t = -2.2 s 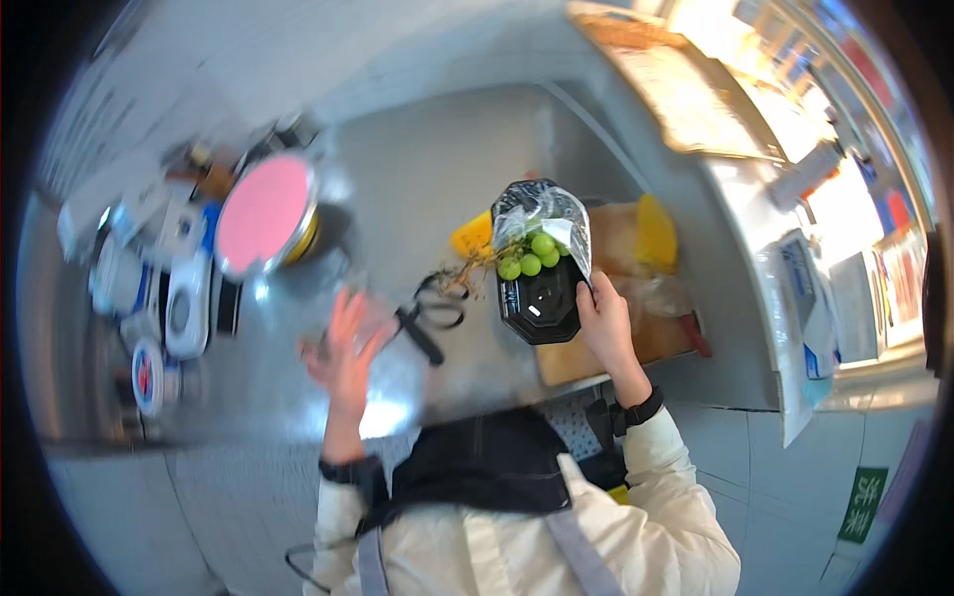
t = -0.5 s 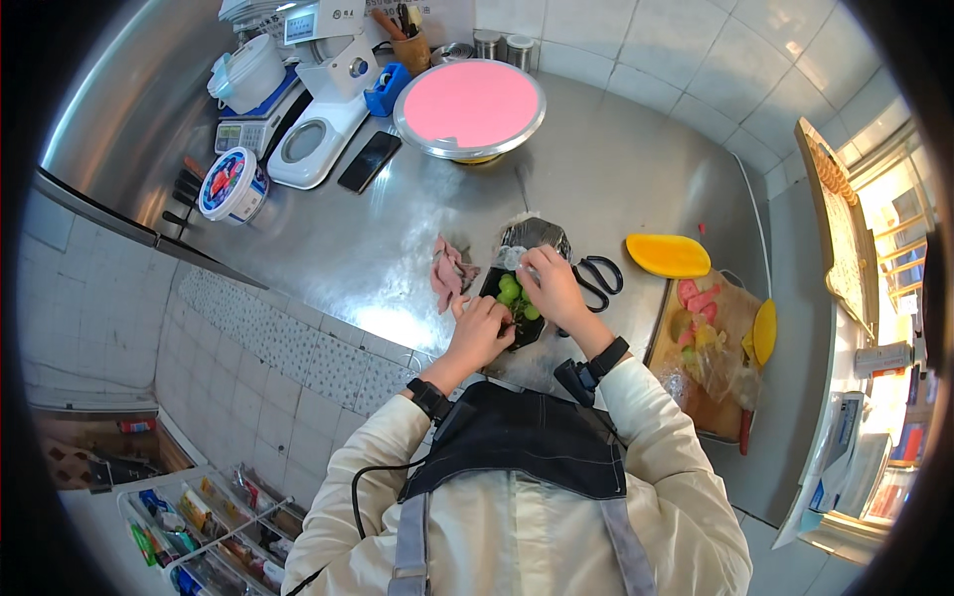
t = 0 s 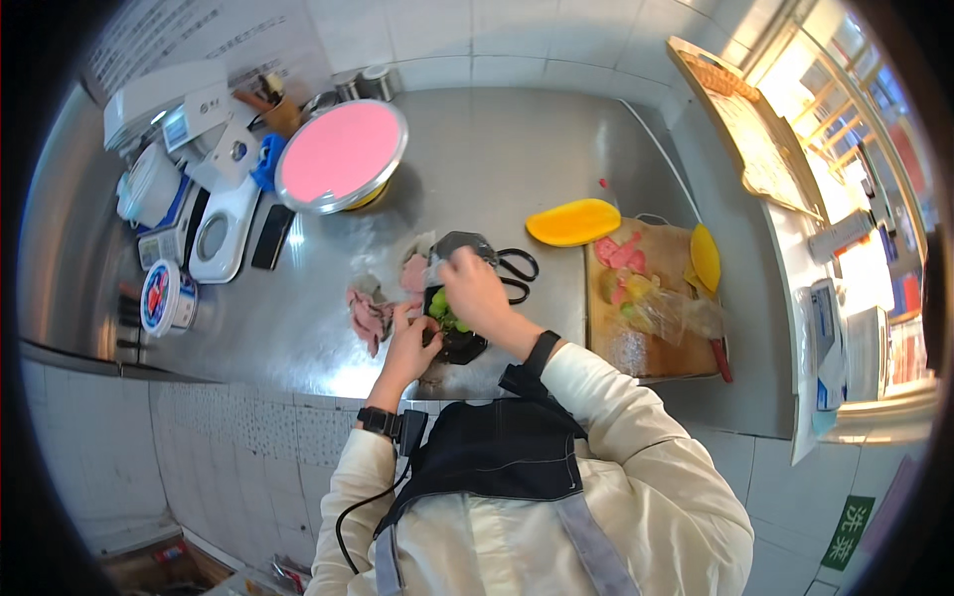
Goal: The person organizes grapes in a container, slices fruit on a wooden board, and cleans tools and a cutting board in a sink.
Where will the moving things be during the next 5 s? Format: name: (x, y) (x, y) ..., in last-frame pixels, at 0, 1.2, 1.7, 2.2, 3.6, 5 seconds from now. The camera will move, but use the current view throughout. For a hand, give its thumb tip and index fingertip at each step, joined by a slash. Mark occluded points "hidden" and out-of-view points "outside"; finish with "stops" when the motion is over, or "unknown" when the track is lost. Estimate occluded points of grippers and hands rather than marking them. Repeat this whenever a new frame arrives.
black tray of green grapes: (458, 298) (456, 329) (472, 321) (472, 319) (445, 358) (494, 360)
left hand: (443, 342)/(437, 336) (447, 349)/(441, 345) (458, 337)/(455, 327) (457, 333)/(452, 328) (451, 358)/(449, 349) (394, 321)/(399, 314)
right hand: (450, 287)/(449, 277) (456, 320)/(460, 316) (465, 316)/(461, 304) (510, 284)/(511, 276) (461, 349)/(464, 342) (668, 326)/(673, 323)

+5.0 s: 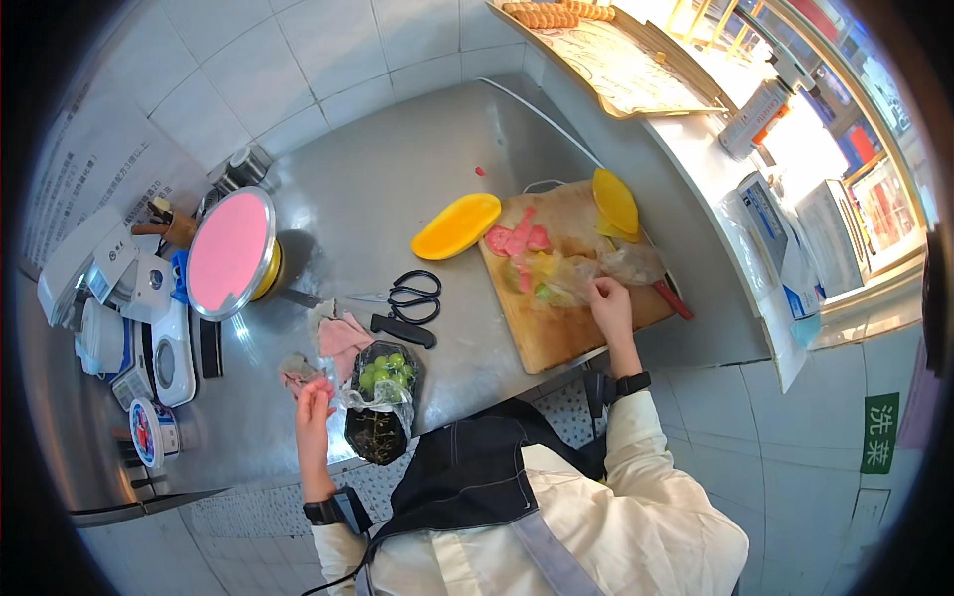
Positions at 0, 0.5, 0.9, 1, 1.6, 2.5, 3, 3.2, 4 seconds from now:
clear plastic glove: (632, 264) (632, 264) (619, 263) (591, 267) (532, 299) (607, 278) (520, 282) (519, 278) (510, 373)
stained clear plastic glove: (566, 279) (577, 295) stops
pink guava piece: hidden hidden hidden hidden hidden (515, 276) (510, 275) (513, 277) (526, 386)
left hand: (322, 393)/(326, 383) (398, 358)/(405, 346) (448, 331)/(453, 315) (514, 345)/(512, 319) (500, 334)/(496, 331) (423, 358)/(426, 358) (419, 357)/(424, 359) (412, 360)/(418, 360) (499, 348)/(518, 334)
right hand: (594, 285)/(600, 278) (646, 290)/(652, 289) (630, 268)/(636, 269) (586, 293)/(591, 285) (542, 289)/(530, 270) (577, 306)/(578, 265) (505, 284)/(503, 259) (505, 275)/(504, 258) (551, 380)/(509, 370)

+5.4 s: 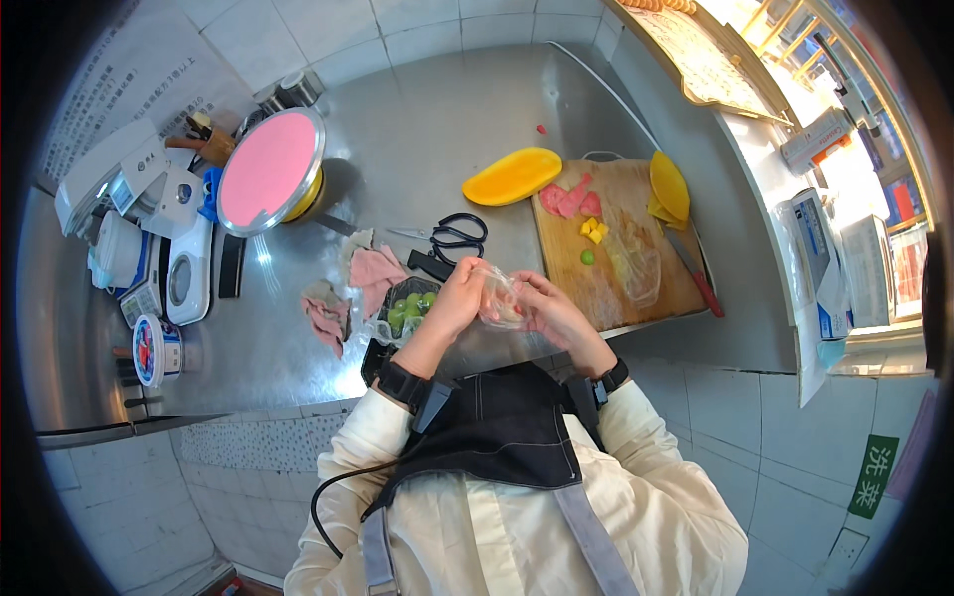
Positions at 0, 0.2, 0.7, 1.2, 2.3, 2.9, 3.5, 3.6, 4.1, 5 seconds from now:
black tray of green grapes: (400, 320) (400, 320) (400, 320) (400, 320) (400, 320) (400, 320) (400, 320) (400, 320) (415, 332) (419, 342)
clear plastic glove: (499, 299) (505, 299) (493, 307) (404, 317) (355, 380) (371, 349) (380, 359) (381, 359) (392, 359) (412, 363)
pink guava piece: (496, 302) (490, 303) (477, 310) (378, 339) (347, 379) (365, 352) (377, 357) hidden hidden hidden
single green grape: (587, 258) (587, 258) (587, 258) (584, 256) (354, 369) hidden hidden hidden hidden hidden
left hand: (481, 271)/(491, 269) (483, 282)/(497, 270) (464, 301)/(465, 263) (364, 338)/(382, 319) (321, 376)/(335, 333) (340, 346)/(357, 314) (380, 365)/(369, 336) (383, 370)/(367, 343) (394, 366)/(381, 351) (399, 384)/(390, 354)
right hand: (518, 292)/(512, 279) (520, 300)/(520, 270) (517, 294)/(510, 293) (585, 269)/(592, 252) (384, 373)/(362, 356) (387, 360)/(373, 340) (406, 368)/(388, 366) (404, 370)/(390, 371) (396, 367)/(386, 356) (539, 379)/(544, 364)

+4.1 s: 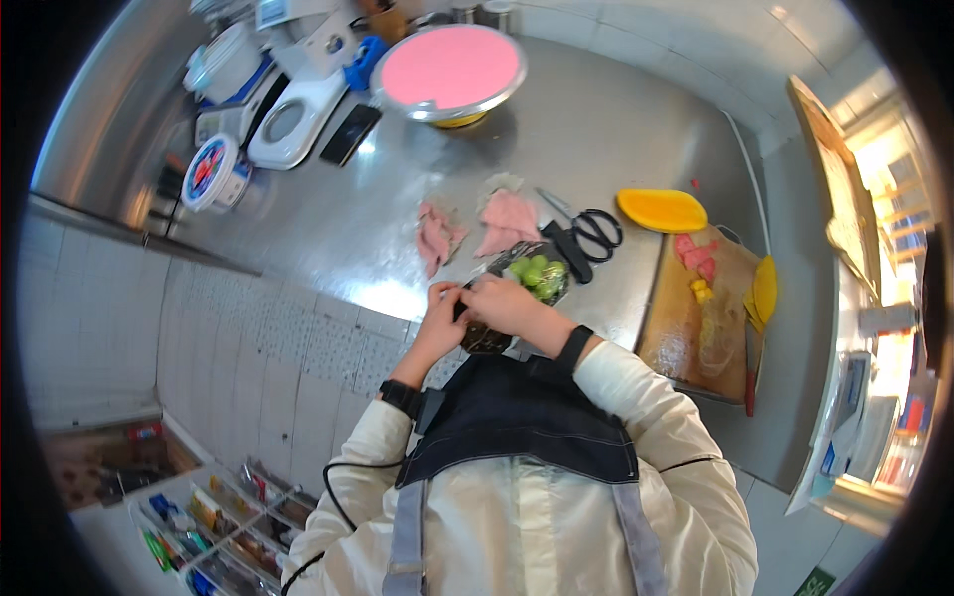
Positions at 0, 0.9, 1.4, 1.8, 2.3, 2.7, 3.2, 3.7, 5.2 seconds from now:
black tray of green grapes: (513, 292) (508, 303) (451, 312) (505, 402) (576, 295) hidden hidden hidden hidden
clear plastic glove: (473, 305) (488, 319) (415, 321) (466, 405) hidden hidden hidden hidden hidden
stained clear plastic glove: (715, 335) (715, 335) (715, 335) (715, 335) (715, 335) (715, 335) (715, 335) (715, 335) (739, 297)
steel fridge door: hidden hidden (554, 358) (577, 461) (575, 460) (603, 445) (598, 415) hidden hidden
left hand: (469, 313)/(464, 293) (467, 331)/(469, 300) (409, 348)/(418, 318) (461, 405)/(470, 387) (553, 301)/(562, 285) (558, 310)/(562, 302) (481, 381)/(487, 383) (459, 310)/(470, 306) (695, 321)/(699, 318)
right hand: (476, 315)/(471, 300) (578, 389)/(587, 378) (546, 391)/(546, 377) (526, 531)/(564, 537) (519, 540)/(549, 547) (516, 533)/(549, 542) (488, 473)/(532, 480) (609, 395)/(614, 386) (755, 321)/(752, 292)

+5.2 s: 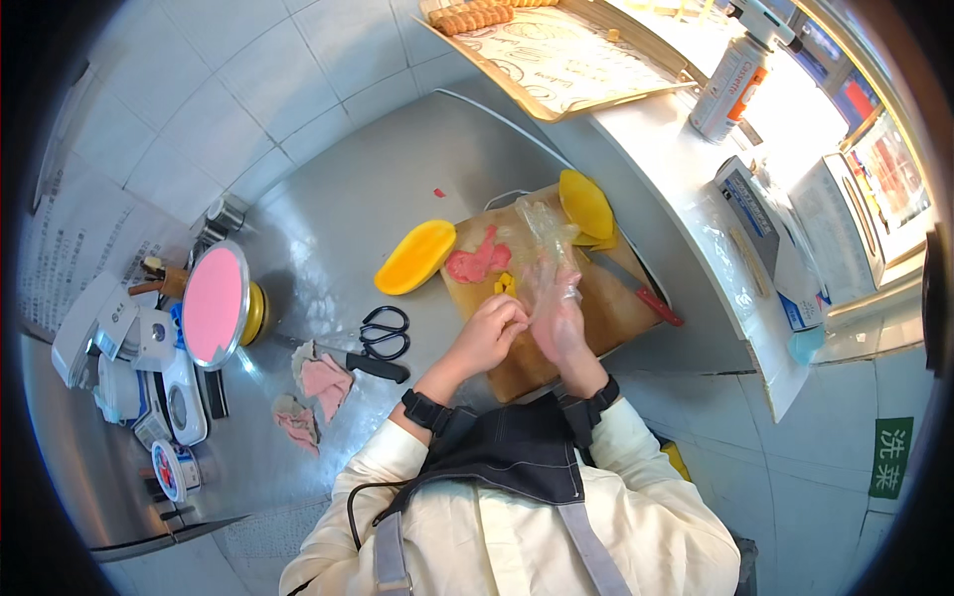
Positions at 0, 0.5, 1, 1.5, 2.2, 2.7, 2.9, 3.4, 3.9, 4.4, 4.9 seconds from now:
stained clear plastic glove: (549, 261) (544, 279) (604, 231) (599, 215) (625, 236) (662, 496) (648, 576) (616, 586) (636, 542) (623, 367) (599, 274)
mango peel strips: (592, 238) (592, 238) (586, 236) (592, 226) (599, 214) (660, 459) (656, 550) (620, 561) (631, 507) hidden hidden
hollow mango skin half: (586, 204) (586, 204) (586, 204) (573, 185) (564, 200) stops
left hand: (521, 327)/(521, 322) (522, 348)/(523, 346) (462, 318)/(470, 311) (401, 370)/(410, 366) (379, 399)/(387, 395) (428, 406)/(436, 408) (492, 426)/(500, 429) (565, 472)/(569, 472) (503, 450)/(512, 449) (401, 392)/(409, 393) (383, 401)/(390, 398)
right hand: (577, 274)/(558, 242) (525, 280)/(534, 245) (572, 229)/(603, 198) (588, 216)/(602, 190) (606, 226)/(607, 225) (655, 481)/(661, 460) (646, 560)/(653, 546) (614, 571)/(617, 562) (656, 521)/(650, 512) (609, 347)/(613, 333) (587, 263)/(592, 243)

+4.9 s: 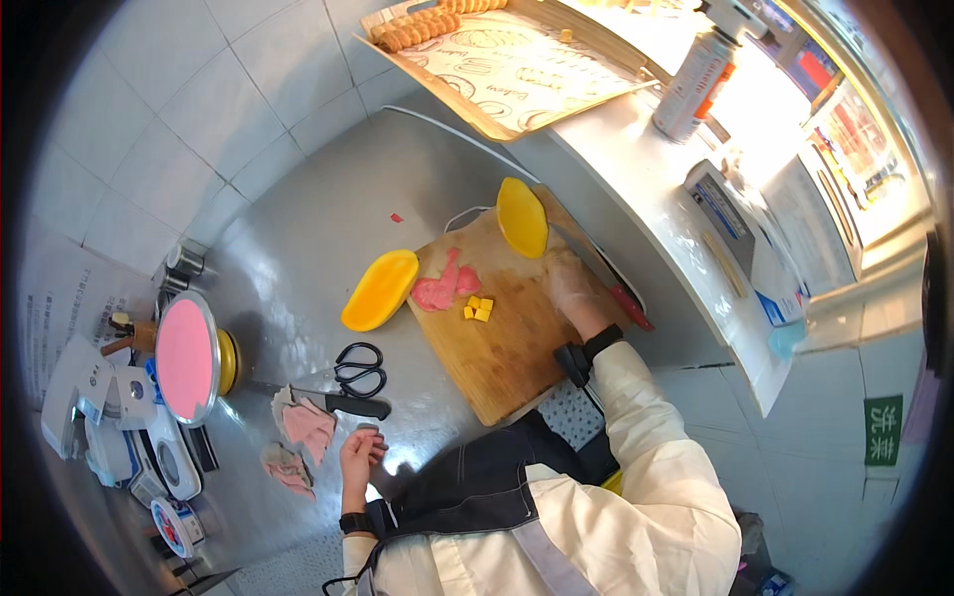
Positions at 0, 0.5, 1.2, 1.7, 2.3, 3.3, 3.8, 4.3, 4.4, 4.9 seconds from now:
stained clear plastic glove: (566, 280) (550, 227) (449, 295) (526, 233) (424, 217) (567, 226) (533, 234) (620, 468) (622, 516) outside
hollow mango skin half: (522, 218) (513, 215) (490, 205) (490, 205) (490, 205) (515, 215) (506, 204) (615, 444) (624, 492) (631, 588)
pile of pink fruit scraps: (446, 285) (446, 285) (430, 281) (501, 225) (520, 217) (520, 230) (507, 219) (606, 437) (615, 489) (604, 576)
left hand: (368, 437)/(375, 433) (372, 442)/(376, 437) (374, 441)/(376, 435) (376, 438)/(378, 431) (378, 437)/(380, 430) (371, 438)/(372, 430) (367, 436)/(369, 428) (374, 419)/(378, 416) (392, 419)/(398, 417) (562, 476)/(565, 476)
right hand: (553, 271)/(555, 250) (526, 216)/(525, 216) (420, 298)/(437, 262) (495, 223)/(496, 220) (418, 231)/(410, 223) (537, 207)/(551, 200) (510, 224)/(520, 211) (609, 446)/(617, 429) (613, 499)/(624, 485) (605, 586)/(618, 579)

